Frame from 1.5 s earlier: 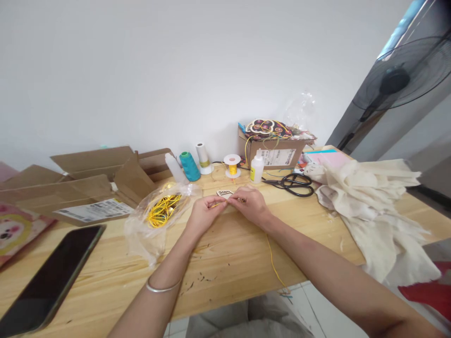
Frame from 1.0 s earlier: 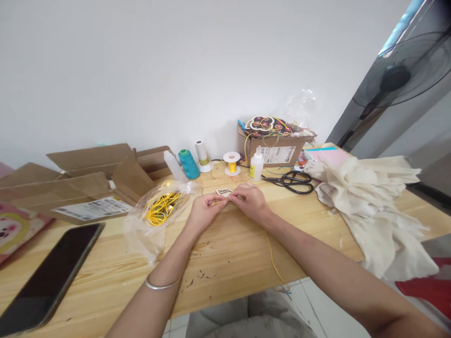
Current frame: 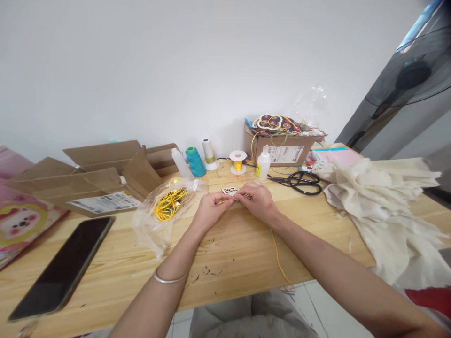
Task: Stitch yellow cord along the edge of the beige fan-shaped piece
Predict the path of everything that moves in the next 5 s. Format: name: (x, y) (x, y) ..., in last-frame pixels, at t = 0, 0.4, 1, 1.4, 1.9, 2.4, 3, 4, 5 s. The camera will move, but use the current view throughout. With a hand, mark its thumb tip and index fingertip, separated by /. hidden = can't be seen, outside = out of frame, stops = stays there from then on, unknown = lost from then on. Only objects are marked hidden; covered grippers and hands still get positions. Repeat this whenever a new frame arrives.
beige fan-shaped piece: (230, 192) (230, 191) (231, 190) (232, 190) (231, 187) (231, 183) stops
long yellow cord: (277, 253) (276, 250) (275, 247) (270, 242) (267, 237) (258, 233) (256, 232) (257, 233) (259, 236)
left hand: (234, 201)/(234, 198) (235, 200)/(234, 198) (231, 199)/(230, 198) (231, 199)/(231, 197) (231, 193)/(229, 194) (230, 191)/(230, 191) (229, 186)/(233, 186) (228, 187)/(231, 186) (233, 187)/(234, 186)
right hand: (235, 195)/(235, 197) (235, 194)/(235, 197) (236, 192)/(236, 196) (237, 191)/(237, 195) (232, 189)/(229, 187) (231, 188)/(229, 189) (232, 183)/(230, 185) stops

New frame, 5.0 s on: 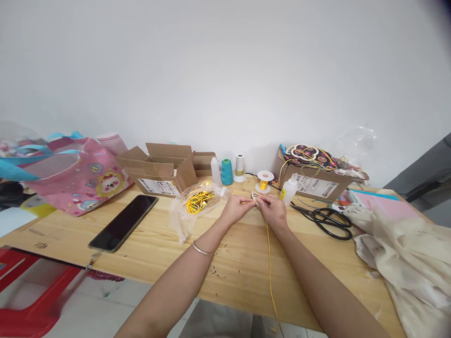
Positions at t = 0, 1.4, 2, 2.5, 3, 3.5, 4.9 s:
long yellow cord: (269, 258) (271, 249) (271, 250) (270, 248) (271, 254) stops

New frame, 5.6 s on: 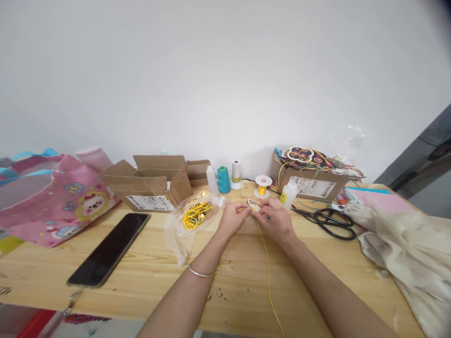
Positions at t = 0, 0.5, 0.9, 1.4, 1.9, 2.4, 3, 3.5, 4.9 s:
long yellow cord: (269, 264) (270, 265) (273, 264) (273, 265) (274, 264) (273, 264) (273, 266) (276, 265) (279, 268)
left hand: (252, 208)/(253, 208) (255, 211)/(256, 213) (236, 214)/(237, 208) (251, 220)/(253, 226) (236, 207)/(237, 210) (233, 195)/(235, 188) (255, 213)/(256, 212) (256, 213)/(258, 214) (261, 216)/(261, 214)
right hand: (253, 213)/(256, 216) (256, 213)/(255, 211) (262, 208)/(261, 208) (262, 208)/(261, 207) (261, 208)/(260, 208) (260, 209)/(259, 209) (257, 215)/(256, 213) (264, 205)/(266, 206) (266, 203)/(266, 208)

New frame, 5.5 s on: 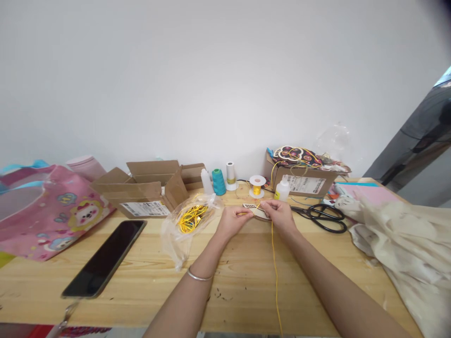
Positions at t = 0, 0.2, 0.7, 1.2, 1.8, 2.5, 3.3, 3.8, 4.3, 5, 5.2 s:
long yellow cord: (275, 263) (275, 263) (276, 266) (276, 266) (274, 266) (275, 266) (264, 265) (261, 266) (302, 263) (298, 279) (298, 279)
left hand: (253, 214)/(253, 213) (252, 213)/(252, 212) (252, 214)/(253, 215) (250, 215)/(256, 218) (255, 215)/(258, 216) (252, 212)/(250, 211) (253, 214)/(252, 206) (252, 214)/(250, 205) (248, 213)/(246, 206) (251, 214)/(251, 210) (251, 216)/(251, 215)
right hand: (261, 202)/(260, 207) (261, 201)/(260, 206) (255, 208)/(247, 204) (255, 216)/(248, 207) (255, 216)/(254, 217) (252, 215)/(252, 217) (254, 215)/(249, 214) (254, 209)/(253, 212) (312, 189)/(307, 215) (254, 211)/(252, 212) (258, 206)/(256, 207)

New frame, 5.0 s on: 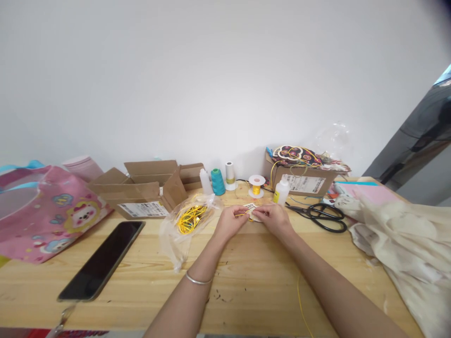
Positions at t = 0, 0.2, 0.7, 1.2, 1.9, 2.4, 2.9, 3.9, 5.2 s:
right hand: (254, 211)/(252, 212) (258, 206)/(256, 207) (264, 200)/(263, 204) (248, 213)/(247, 205) (256, 209)/(254, 209) (250, 212)/(247, 211) (251, 211)/(248, 211) (255, 208)/(252, 209) (254, 209)/(250, 207)

